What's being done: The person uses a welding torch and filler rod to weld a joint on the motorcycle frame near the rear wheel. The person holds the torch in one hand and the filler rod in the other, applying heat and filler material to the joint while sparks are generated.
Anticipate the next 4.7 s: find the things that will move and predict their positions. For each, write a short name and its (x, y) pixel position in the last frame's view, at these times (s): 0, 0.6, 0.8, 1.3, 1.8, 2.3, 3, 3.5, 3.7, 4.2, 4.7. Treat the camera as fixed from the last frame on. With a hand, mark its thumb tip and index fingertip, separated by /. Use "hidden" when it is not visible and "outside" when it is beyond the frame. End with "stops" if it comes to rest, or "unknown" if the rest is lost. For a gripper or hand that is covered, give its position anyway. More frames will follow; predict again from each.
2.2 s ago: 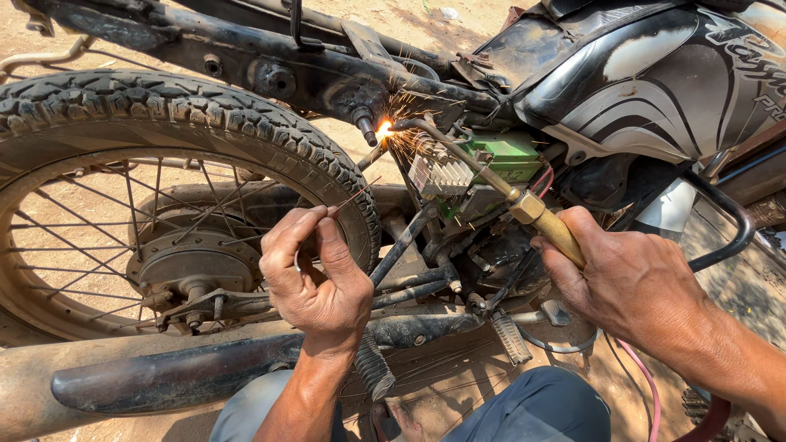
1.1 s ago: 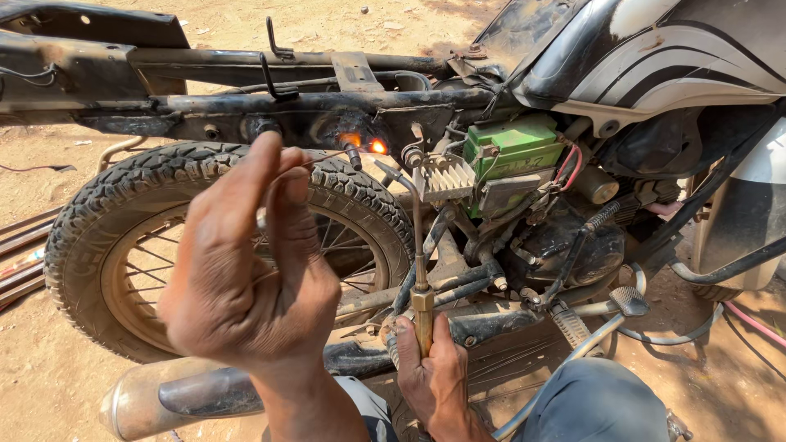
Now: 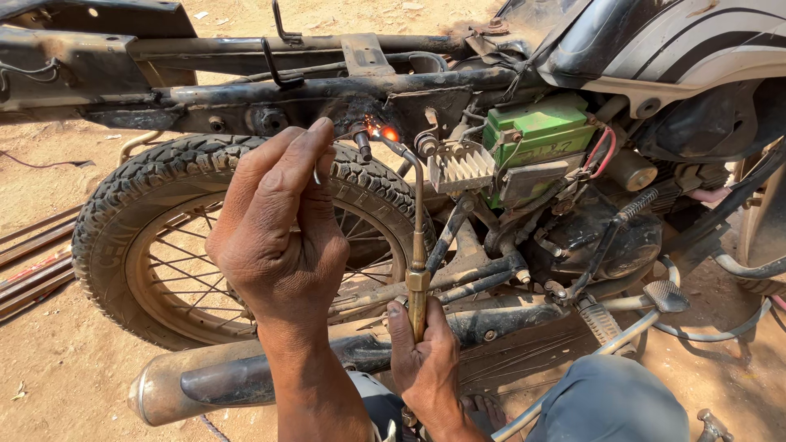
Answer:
thin metal filler rod: (333, 138) (342, 142) (345, 135) (345, 136) (350, 135) (350, 133) (351, 135) (341, 136) (342, 135) (346, 132) (340, 134)
left hand: (324, 157)/(321, 132) (330, 159)/(330, 143) (332, 155)/(333, 140) (338, 160)/(335, 146) (337, 161)/(341, 147) (337, 162)/(341, 146) (337, 169)/(341, 142) (327, 166)/(329, 143) (321, 168)/(330, 147) (331, 165)/(334, 138) (327, 166)/(325, 139)
right hand: (394, 310)/(395, 316) (399, 303)/(405, 293) (395, 302)/(401, 289) (397, 301)/(401, 291) (397, 301)/(402, 289) (396, 302)/(402, 289) (395, 302)/(399, 288) (396, 301)/(402, 283) (398, 302)/(403, 286) (398, 302)/(399, 291) (403, 304)/(401, 294)

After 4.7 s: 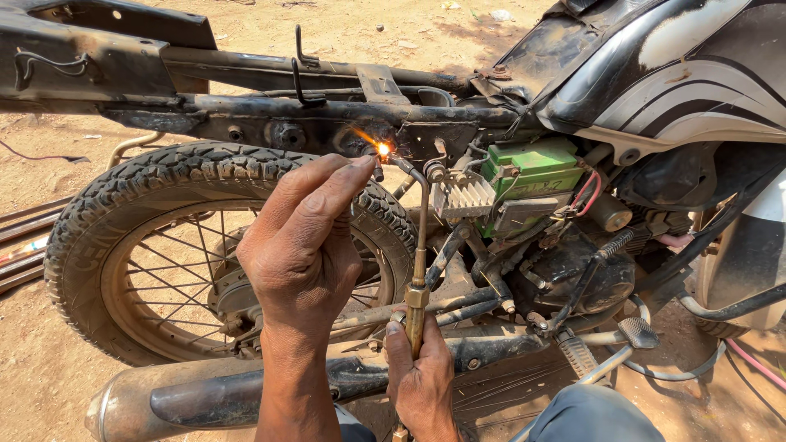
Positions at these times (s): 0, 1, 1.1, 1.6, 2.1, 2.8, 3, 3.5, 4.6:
thin metal filler rod: (373, 157) (369, 157) (369, 157) (363, 156) (356, 157) stops
left hand: (354, 186)/(364, 161) (348, 189)/(358, 168) (348, 189)/(358, 168) (345, 188)/(350, 163) (344, 189)/(345, 162) (339, 194)/(346, 159) stops

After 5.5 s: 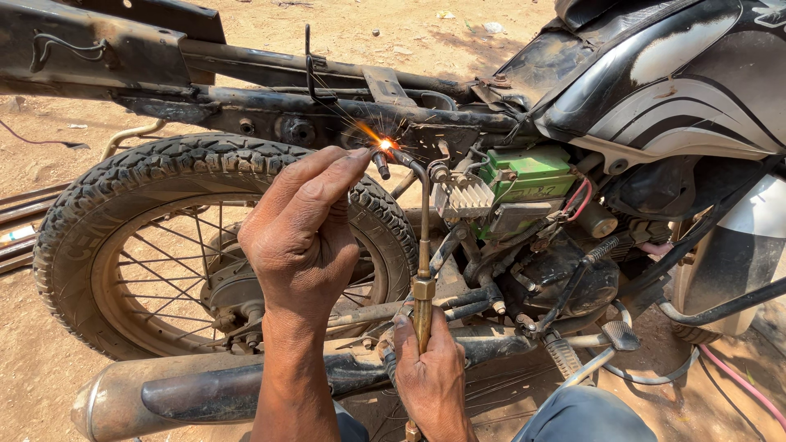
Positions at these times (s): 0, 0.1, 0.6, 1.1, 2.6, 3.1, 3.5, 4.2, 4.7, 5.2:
thin metal filler rod: (371, 151) (371, 151) (368, 150) (365, 149) (324, 150) (322, 150) (325, 151) (328, 151) stops
left hand: (345, 182)/(360, 152) (346, 184)/(358, 154) (347, 186)/(356, 153) (338, 180)/(352, 152) (310, 172)/(307, 150) (306, 173)/(306, 149) (307, 170)/(307, 146) (314, 171)/(312, 145) (313, 177)/(311, 152) (314, 175)/(316, 147)

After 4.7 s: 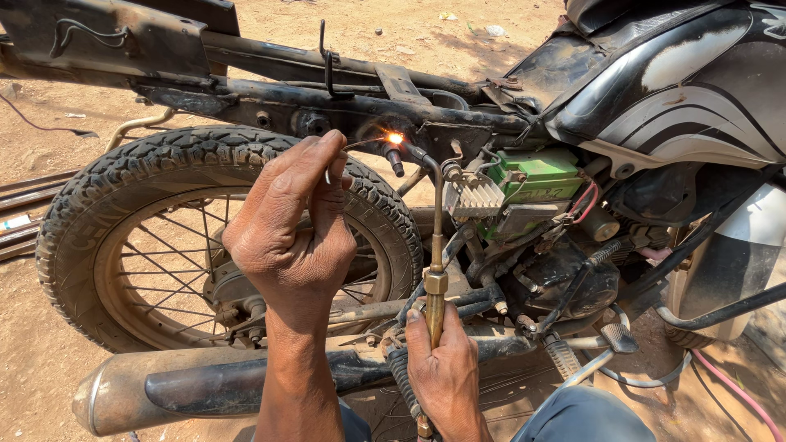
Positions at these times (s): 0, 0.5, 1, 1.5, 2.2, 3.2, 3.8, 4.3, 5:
brass gas welding torch: (436, 271) (430, 273) (401, 291) (410, 281) (401, 290) (405, 289) stops
thin metal filler rod: (346, 147) (350, 148) (371, 148) (401, 155) (403, 157) (402, 157) (400, 155) (397, 156) (394, 158)
left hand: (329, 173)/(331, 147) (331, 171)/(336, 143) (365, 163)/(361, 151) (390, 177)/(393, 163) (392, 174)/(398, 162) (386, 175)/(395, 161) (385, 175)/(391, 163) (384, 177)/(389, 165) (381, 183)/(386, 166)
right hand: (414, 315)/(418, 325) (411, 319)/(419, 317) (376, 339)/(393, 316) (379, 326)/(392, 305) (374, 330)/(385, 316) stops

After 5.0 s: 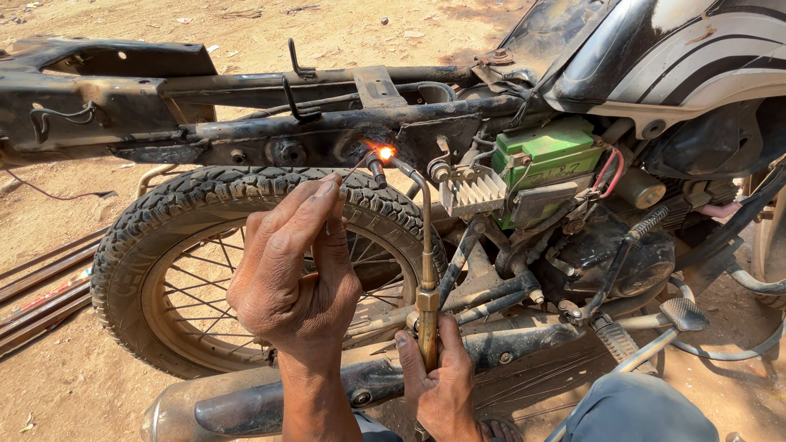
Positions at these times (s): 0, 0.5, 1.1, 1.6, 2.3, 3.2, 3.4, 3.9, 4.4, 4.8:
thin metal filler rod: (344, 178) (342, 178) (342, 179) (341, 178) (361, 177) stops
left hand: (341, 204)/(330, 190) (337, 203)/(329, 189) (338, 204)/(328, 190) (337, 204)/(327, 190) (358, 195)/(349, 188) stops
right hand: (401, 336)/(409, 325) (400, 335)/(410, 319) (402, 336)/(413, 316) (402, 336)/(411, 315) (404, 332)/(423, 330) (403, 331)/(428, 310) (401, 331)/(423, 310) (402, 329)/(424, 311) (400, 331)/(419, 319) (401, 332)/(417, 314)

